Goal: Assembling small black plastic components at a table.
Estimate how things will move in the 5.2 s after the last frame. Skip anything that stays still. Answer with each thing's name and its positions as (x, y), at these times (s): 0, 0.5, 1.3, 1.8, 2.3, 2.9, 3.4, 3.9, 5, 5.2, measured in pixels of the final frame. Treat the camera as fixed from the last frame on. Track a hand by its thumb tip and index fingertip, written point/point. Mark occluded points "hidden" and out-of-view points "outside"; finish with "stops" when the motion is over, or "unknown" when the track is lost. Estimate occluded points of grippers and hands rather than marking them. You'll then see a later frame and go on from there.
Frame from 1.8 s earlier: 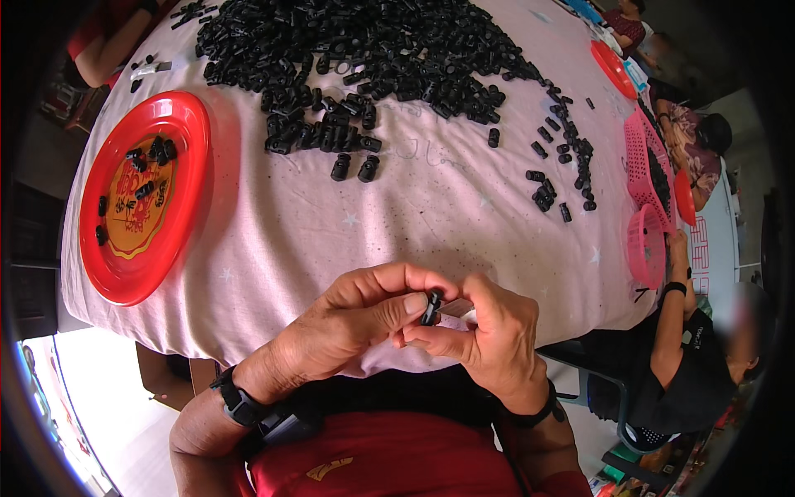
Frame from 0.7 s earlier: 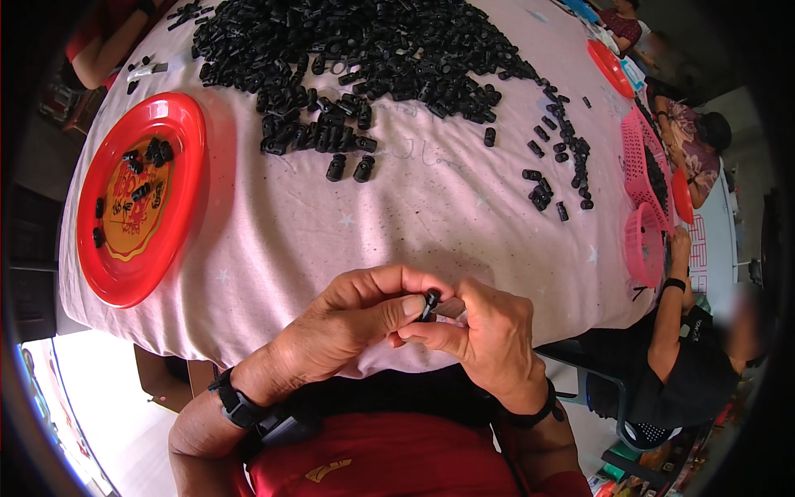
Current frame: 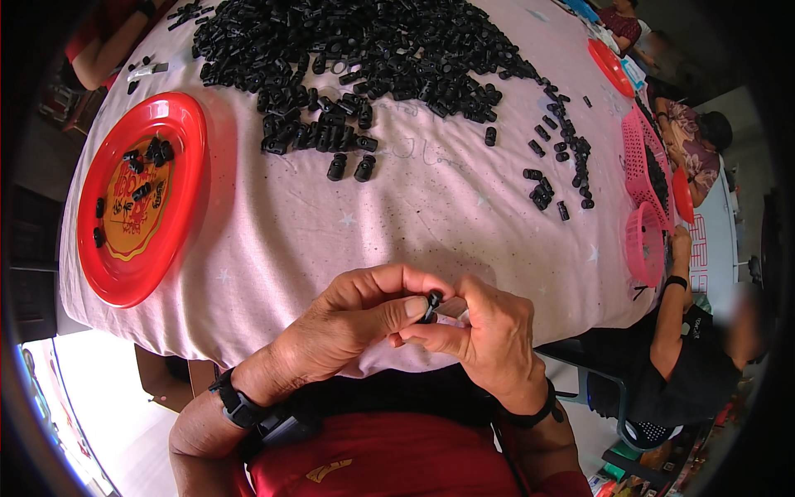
small black plastic component: (431, 307) (433, 305) (431, 300) (432, 301) (431, 300) (438, 283) (426, 296) (428, 293) (429, 306) (429, 306)
small metal blade with white wrapped handle: (455, 306) (455, 305) (452, 308) (454, 302) (450, 311) (494, 315) (481, 343) (465, 368) (458, 308) (456, 307)
left hand: (422, 309)/(443, 292) (424, 309)/(443, 292) (423, 298)/(446, 285) (425, 305)/(444, 288) (424, 298)/(446, 287) (410, 281)/(431, 265) (412, 283)/(434, 281) (417, 283)/(436, 278) (423, 296)/(447, 289) (426, 294)/(451, 287)
right hand: (406, 332)/(454, 304) (405, 334)/(451, 306) (401, 333)/(449, 306) (406, 329)/(453, 304) (399, 335)/(444, 306) (444, 304)/(458, 280) (424, 319)/(446, 284) (421, 322)/(433, 301) (404, 334)/(453, 306) (405, 331)/(452, 305)

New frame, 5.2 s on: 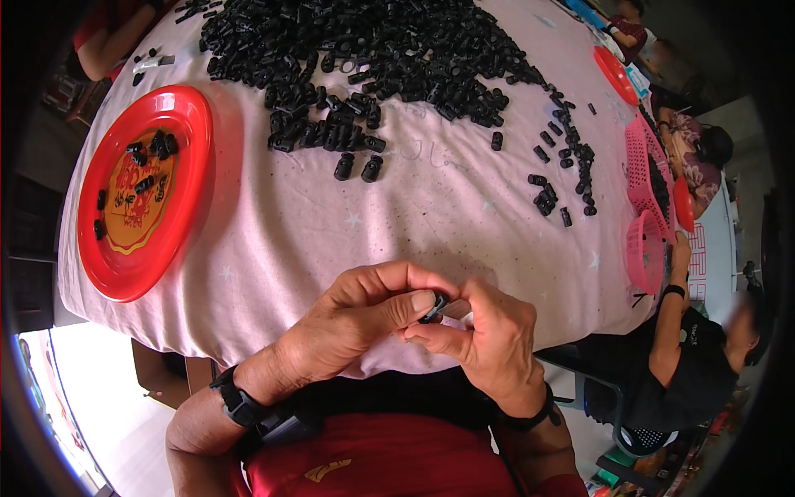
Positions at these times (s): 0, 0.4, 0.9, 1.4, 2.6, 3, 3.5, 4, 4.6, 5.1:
small black plastic component: (434, 308) (436, 307) (436, 305) (436, 302) (440, 284) (436, 295) (432, 293) (433, 295) (434, 308) (436, 310)
small metal blade with white wrapped handle: (460, 309) (458, 316) (460, 309) (460, 304) (501, 317) (490, 343) (457, 375) (463, 378) (462, 307) (462, 309)
left hand: (431, 296)/(455, 290) (430, 295)/(454, 291) (431, 293)/(455, 287) (431, 289)/(450, 285) (422, 291)/(441, 270) (422, 289)/(441, 284) (423, 288)/(446, 284) (423, 293)/(445, 288) (426, 298)/(452, 289) (427, 301)/(452, 292)
right hand: (408, 332)/(455, 308) (404, 336)/(453, 315) (404, 334)/(455, 308) (408, 327)/(460, 307) (453, 300)/(460, 280) (435, 319)/(454, 295) (431, 317)/(439, 295) (428, 324)/(434, 308) (408, 336)/(455, 308) (409, 338)/(456, 308)

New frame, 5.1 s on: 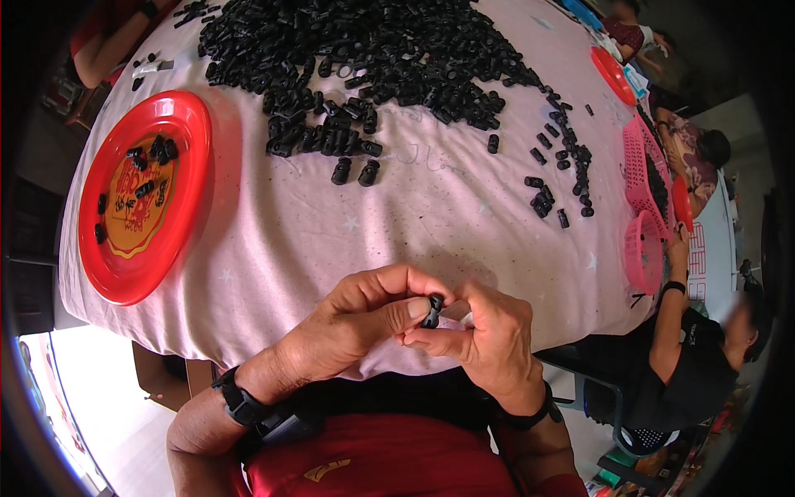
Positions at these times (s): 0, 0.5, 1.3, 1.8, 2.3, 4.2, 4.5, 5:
small metal blade with white wrapped handle: (458, 311) (453, 319) (467, 326) (488, 318) (486, 324) (459, 313) (457, 313) (452, 312)
right hand: (406, 340)/(453, 310) (401, 344)/(446, 314) (414, 336)/(449, 309) (440, 308)/(433, 290) (439, 315)/(432, 295) (405, 341)/(452, 309) stops

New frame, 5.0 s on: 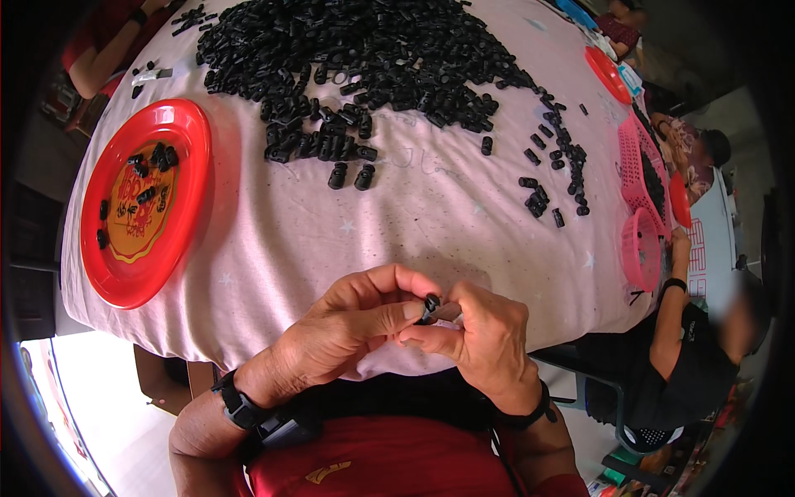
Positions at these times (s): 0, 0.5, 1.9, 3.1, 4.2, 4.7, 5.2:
small black plastic component: (337, 176) (337, 176) (337, 176) (346, 163) (433, 297) (432, 300) (432, 306)
small metal blade with white wrapped handle: (448, 312) (445, 315) (487, 326) hidden (491, 312) (490, 315) (490, 318)
left hand: (420, 309)/(436, 292) (416, 308)/(437, 292) (414, 308)/(426, 294) (357, 173)/(360, 145) (415, 299)/(422, 282) (420, 299)/(432, 284) (421, 305)/(439, 289)
right hand: (402, 337)/(448, 311) (399, 339)/(445, 313) (436, 320)/(437, 298) unknown

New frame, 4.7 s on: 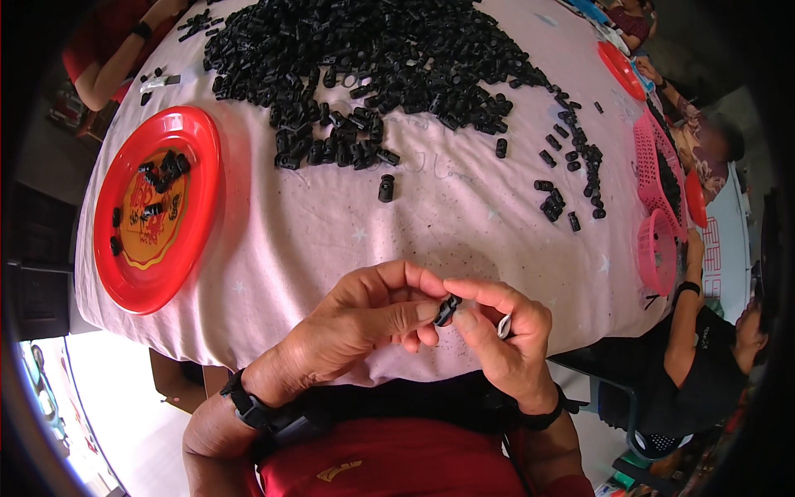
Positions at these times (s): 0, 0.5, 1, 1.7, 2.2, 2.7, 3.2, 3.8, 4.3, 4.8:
small metal blade with white wrapped handle: (504, 326) (504, 329) (475, 324) (472, 319) (471, 318) (471, 319) (467, 325) (503, 332) (482, 331) (469, 319)
left hand: (434, 309)/(447, 293) (435, 315)/(454, 297) (435, 318)/(456, 298) (434, 322)/(453, 302) (437, 319)/(455, 300) (437, 320)/(456, 300) (439, 316)/(458, 298) (431, 301)/(448, 284) (429, 305)/(448, 297) (437, 311)/(462, 304)
right hand: (460, 319)/(456, 287) (454, 320)/(455, 289) (421, 356)/(465, 313) (422, 348)/(474, 317) (421, 347)/(476, 315) (419, 347)/(477, 320) (419, 345)/(476, 328) (456, 318)/(465, 294) (431, 339)/(466, 314) (420, 348)/(469, 316)

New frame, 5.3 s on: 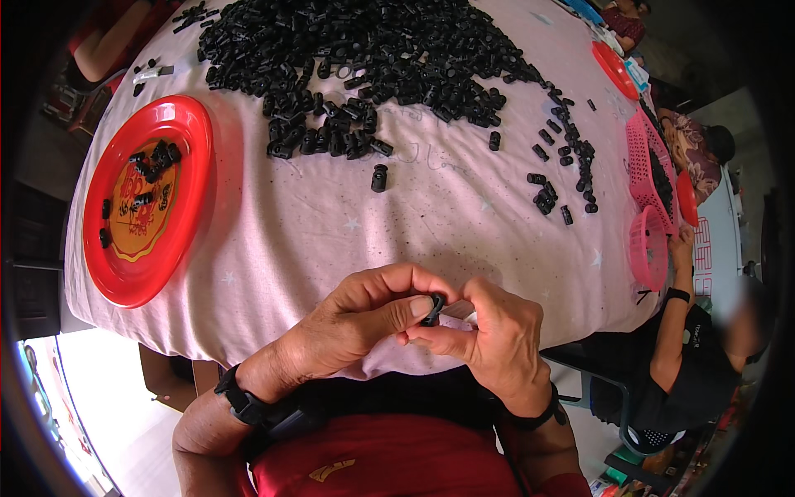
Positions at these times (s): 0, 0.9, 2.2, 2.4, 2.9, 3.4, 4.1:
small black plastic component: (432, 311) (432, 312) (432, 311) (434, 310) (435, 308) (435, 304) (446, 285)
small metal blade with white wrapped handle: (461, 309) (460, 309) (459, 317) (458, 312) (459, 310) (478, 328) (503, 310)
left hand: (429, 303)/(454, 294) (429, 308)/(449, 299) (429, 300)/(452, 298) (432, 309)/(449, 300) (428, 309)/(449, 298) (431, 301)/(444, 278) (421, 285)/(442, 272)
right hand: (410, 335)/(466, 310) (410, 336)/(462, 310) (406, 339)/(457, 313) (407, 338)/(462, 314) (410, 335)/(458, 307) (428, 326)/(449, 291) (448, 303)/(457, 280)

